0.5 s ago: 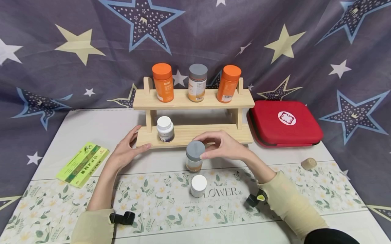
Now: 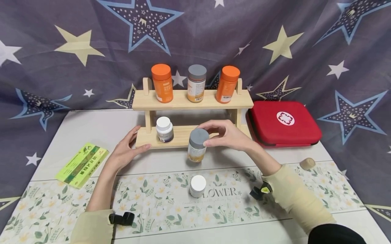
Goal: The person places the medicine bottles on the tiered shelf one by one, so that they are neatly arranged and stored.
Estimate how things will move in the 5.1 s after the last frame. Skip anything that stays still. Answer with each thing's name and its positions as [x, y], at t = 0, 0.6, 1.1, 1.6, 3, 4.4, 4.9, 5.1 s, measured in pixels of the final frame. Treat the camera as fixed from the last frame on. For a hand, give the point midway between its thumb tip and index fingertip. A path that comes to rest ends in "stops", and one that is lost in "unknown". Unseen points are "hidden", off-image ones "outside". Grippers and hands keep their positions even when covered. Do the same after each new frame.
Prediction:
gray-capped medicine bottle: [197, 145] [199, 128] stops
small white medicine bottle: [197, 186] [197, 186] [197, 186] [197, 186] [197, 186] [197, 186] [199, 179] [203, 171]
right hand: [196, 136] [198, 118] [196, 117] [196, 118] [202, 145] [193, 183] [196, 175] [200, 167]

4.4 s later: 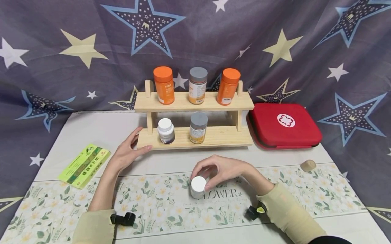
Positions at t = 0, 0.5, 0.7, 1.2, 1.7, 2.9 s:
small white medicine bottle: [198, 187] [200, 180] [204, 172] [215, 148] [222, 133] [225, 130]
right hand: [194, 184] [197, 176] [201, 167] [213, 143] [221, 127] [224, 122]

